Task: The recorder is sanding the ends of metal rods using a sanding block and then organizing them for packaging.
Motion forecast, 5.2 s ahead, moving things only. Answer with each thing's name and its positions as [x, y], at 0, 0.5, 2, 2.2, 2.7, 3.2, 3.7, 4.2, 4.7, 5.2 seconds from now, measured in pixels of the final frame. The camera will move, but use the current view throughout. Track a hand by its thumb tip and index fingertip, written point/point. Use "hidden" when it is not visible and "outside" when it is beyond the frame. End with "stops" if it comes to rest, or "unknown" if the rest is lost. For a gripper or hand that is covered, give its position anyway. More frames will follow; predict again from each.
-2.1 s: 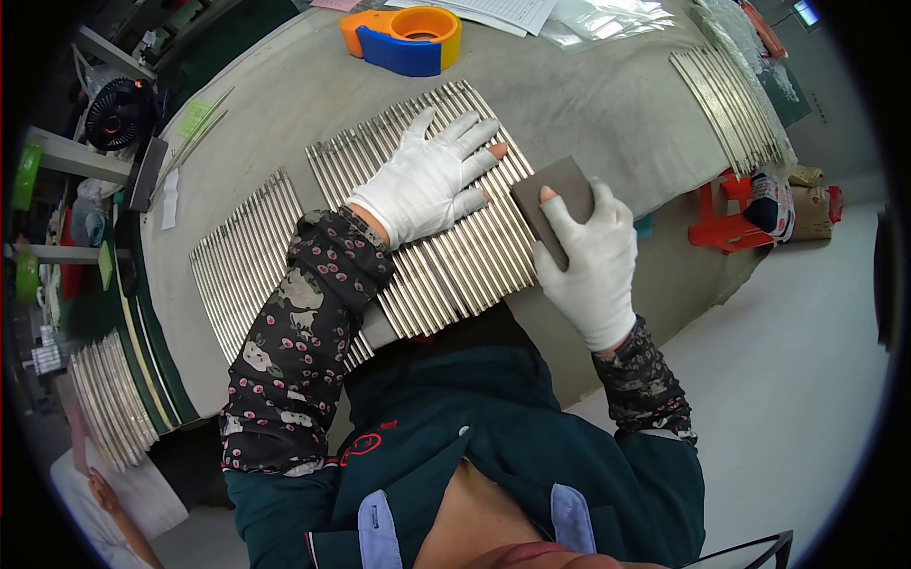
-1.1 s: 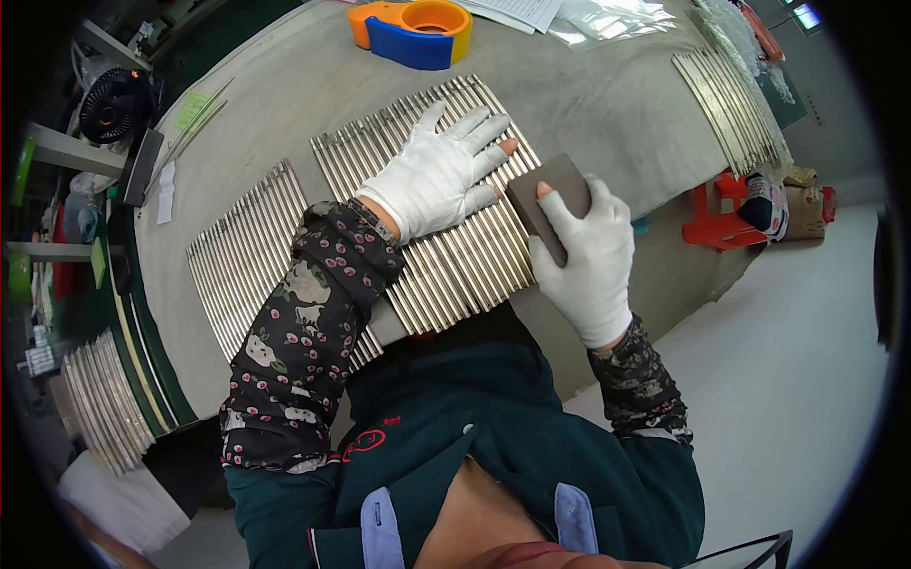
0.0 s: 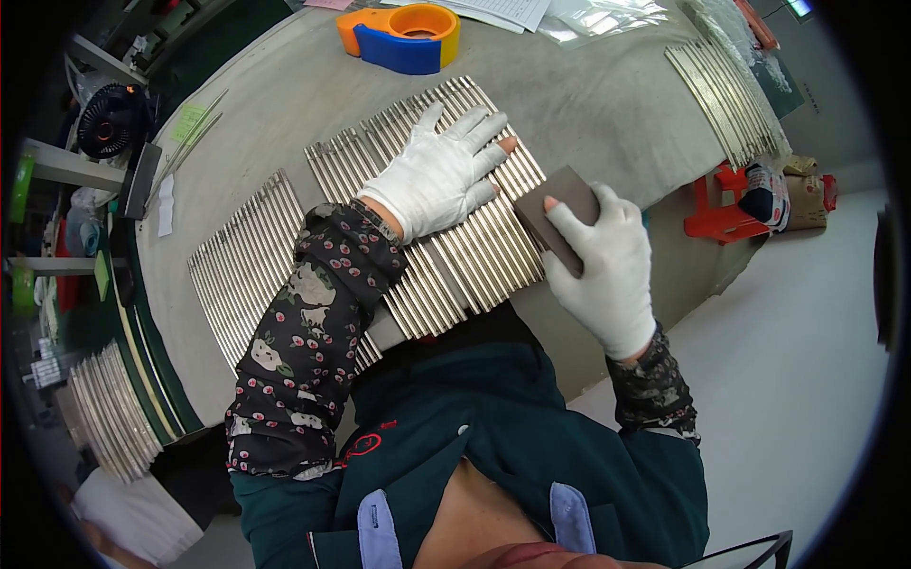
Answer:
dark sanding block: [559, 211] [606, 281] [589, 258] [617, 290] [583, 265] [561, 228] [622, 284] [629, 277] [637, 251] hidden
single metal rod: hidden hidden hidden hidden hidden hidden hidden [497, 184] [505, 145] [530, 113]
row of metal rods: [438, 209] [460, 210] [455, 207] [455, 208] [456, 208] [457, 209] [458, 210] [443, 198] stops
left hand: [487, 182]/[509, 137] [507, 167]/[525, 127] [502, 174]/[521, 127] [505, 175]/[522, 128] unknown
right hand: [561, 249]/[558, 201] [601, 319]/[608, 275] [579, 296]/[590, 250] [602, 328]/[613, 283] [573, 304]/[581, 257] [554, 268]/[561, 216] [612, 321]/[625, 275] [618, 314]/[633, 269] [628, 285]/[642, 241] [672, 181]/[694, 149]

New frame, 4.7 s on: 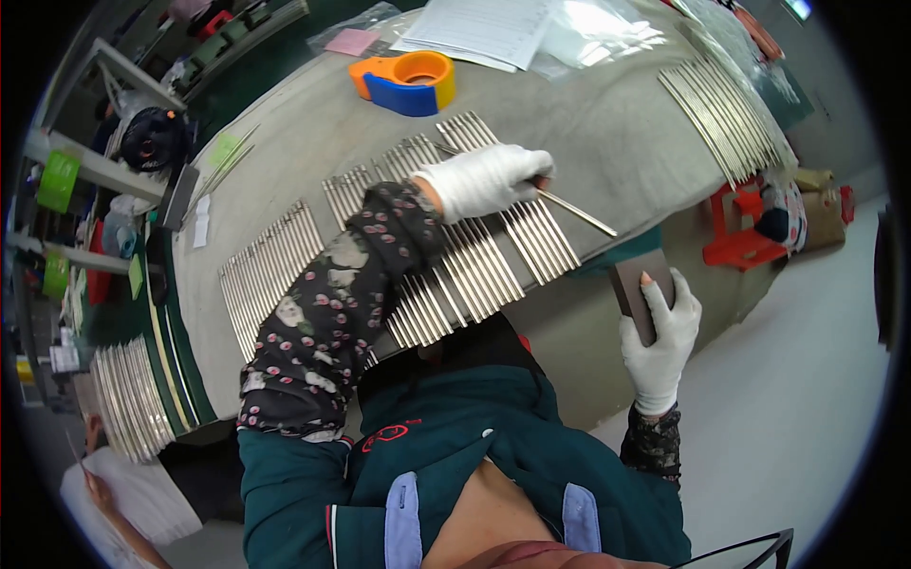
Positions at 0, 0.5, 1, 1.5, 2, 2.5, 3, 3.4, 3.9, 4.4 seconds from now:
dark sanding block: [643, 289] hidden hidden hidden hidden hidden hidden [689, 231] [621, 248] [674, 204]
single metal rod: [527, 186] [558, 158] [550, 160] [563, 161] [572, 159] [566, 160] [576, 158] [564, 184] [555, 193] [560, 195]
left hand: [535, 198]/[541, 186] [604, 193]/[605, 186] [591, 194]/[592, 188] [603, 192]/[604, 188] [604, 190]/[606, 184] [601, 191]/[601, 185] [609, 190]/[608, 185] [585, 201]/[584, 195] [582, 217]/[580, 206] [583, 211]/[581, 203]
right hand: [634, 322]/[647, 279] [679, 222]/[700, 190] [651, 209]/[665, 173] [684, 229]/[698, 196] [693, 259]/[715, 225] [678, 242]/[693, 208] [684, 271]/[714, 261] [685, 260]/[695, 217] [623, 287]/[620, 241] [672, 231]/[676, 194]

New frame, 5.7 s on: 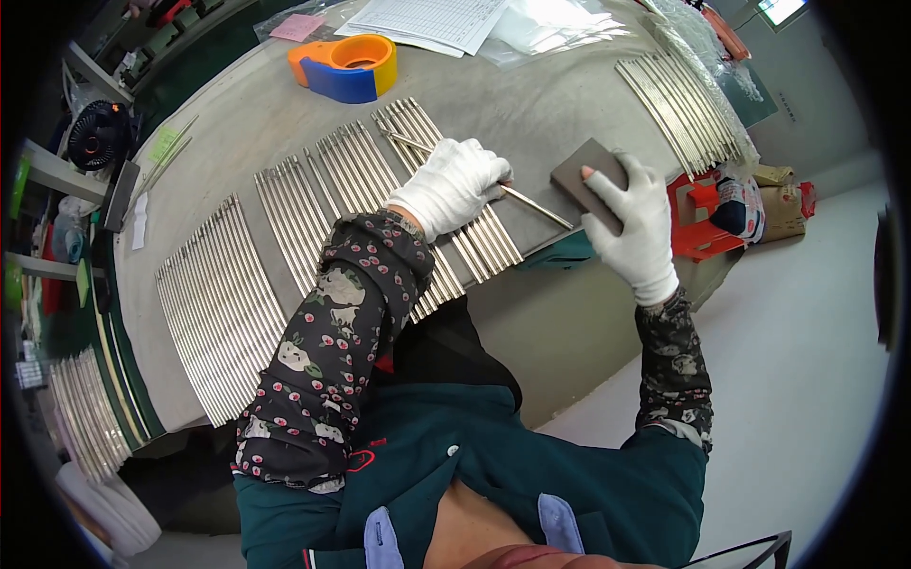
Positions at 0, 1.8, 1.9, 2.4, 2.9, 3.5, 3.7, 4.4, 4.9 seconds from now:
dark sanding block: [592, 179] [560, 192] [554, 156] hidden hidden hidden hidden [538, 145] [538, 145]
row of metal rods: [387, 218] [387, 218] [370, 205] [319, 268] [269, 277] [274, 270] [269, 277] [211, 326] [261, 292]
left hand: [499, 188]/[498, 177] [510, 198]/[504, 176] [504, 210]/[511, 170] [448, 276]/[463, 208] [239, 331]/[211, 287] [236, 318]/[212, 277] [238, 317]/[216, 276] [238, 342]/[217, 303] [210, 364]/[190, 316]
right hand: [592, 215]/[589, 171] [533, 181]/[532, 130] [463, 144]/[457, 92] [510, 174]/[516, 121] [482, 197]/[481, 147] [461, 200]/[465, 155] [449, 203]/[453, 148] [435, 260]/[409, 189] [444, 238]/[458, 162]

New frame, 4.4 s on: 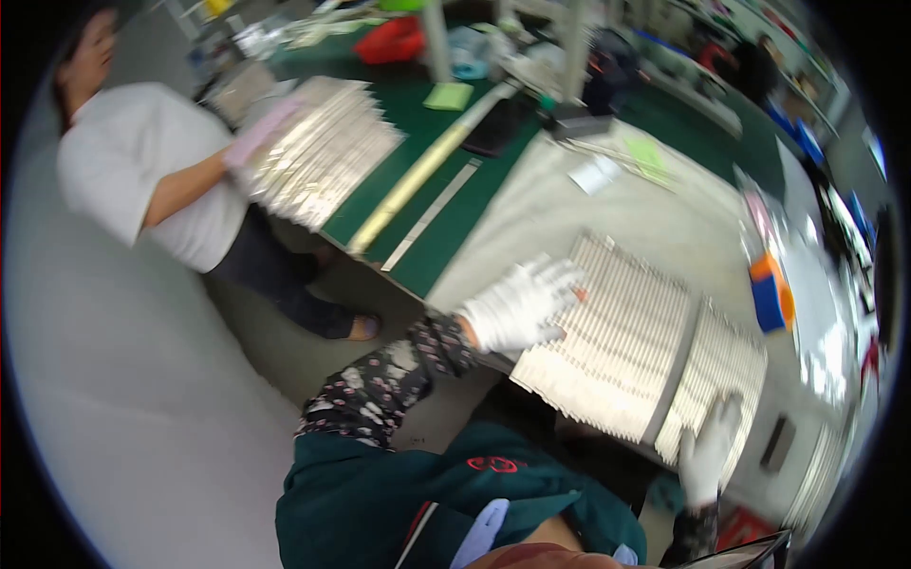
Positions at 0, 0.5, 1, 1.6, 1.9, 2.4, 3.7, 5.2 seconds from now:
dark sanding block: [777, 444] [777, 444] [777, 444] [777, 444] [777, 444] [777, 444] [719, 449] [777, 433]
row of metal rods: [648, 356] [648, 366] [640, 364] [652, 369] [648, 365] [664, 370] [645, 366] [652, 365]
left hand: [555, 336]/[575, 297] [541, 331]/[554, 278] [535, 321]/[551, 272] unknown
right hand: [692, 438]/[725, 394] [717, 438]/[755, 412] [598, 493]/[615, 466] [650, 486]/[647, 482] [663, 486]/[662, 484] [729, 473]/[745, 466] [689, 469]/[718, 442] [752, 438]/[777, 419]

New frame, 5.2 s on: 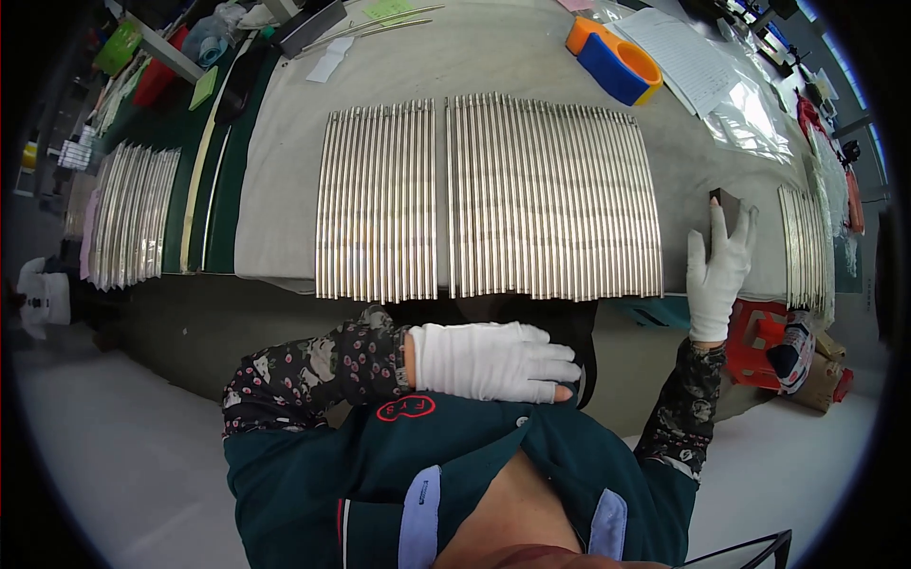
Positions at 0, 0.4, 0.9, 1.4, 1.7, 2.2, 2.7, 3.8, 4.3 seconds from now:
single metal rod: hidden hidden hidden hidden hidden [503, 189] [495, 190] [672, 217] [666, 218]
left hand: [523, 397]/[562, 384] [451, 300]/[466, 216] [479, 349]/[520, 294] [473, 342]/[518, 277] [452, 175]/[474, 124] [491, 106]/[492, 93] [489, 105]/[480, 99] [668, 162]/[663, 168] [658, 168]/[655, 171]
right hand: [693, 233]/[716, 200] [612, 258]/[635, 203] [616, 261]/[637, 206] [555, 316]/[574, 252] [512, 317]/[515, 274] [516, 290]/[516, 280] [507, 290]/[506, 281] [664, 313]/[673, 310] [696, 225]/[736, 208]

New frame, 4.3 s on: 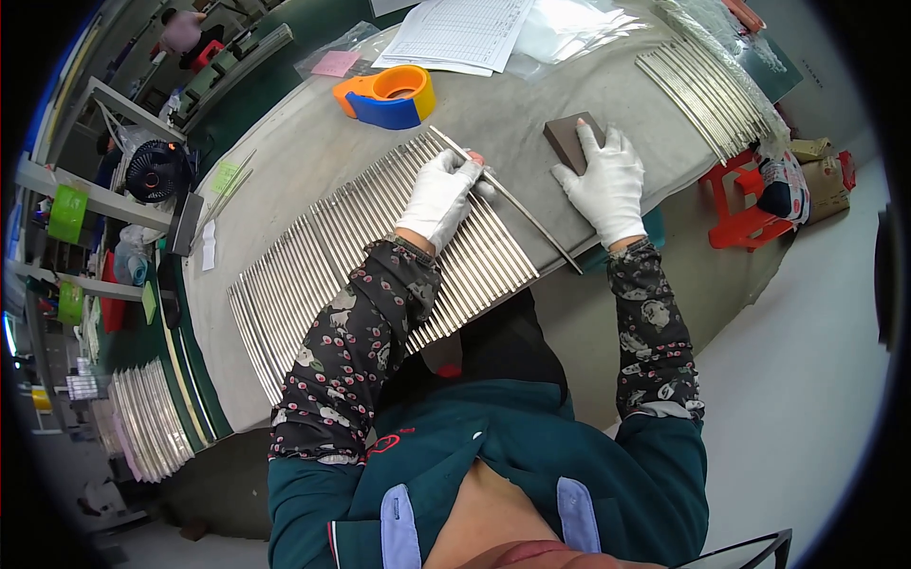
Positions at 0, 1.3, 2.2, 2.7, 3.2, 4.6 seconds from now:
dark sanding block: [575, 145] [605, 186] [596, 167] [596, 167] [596, 167] [606, 160]
single metal rod: [508, 195] [515, 194] [544, 133] [512, 167] hidden hidden
row of metal rods: [382, 263] [382, 263] [382, 263] [382, 263] [385, 277] [395, 279]
left hand: [476, 155]/[480, 157] [489, 153]/[489, 165] [496, 164]/[490, 156] [345, 369]/[324, 347] [302, 377]/[265, 341] [441, 334]/[437, 264]
right hand: [566, 165]/[592, 118] [594, 218]/[607, 172] [570, 161]/[561, 135] [534, 182]/[528, 159] [477, 246]/[460, 185] [616, 176]/[609, 127]

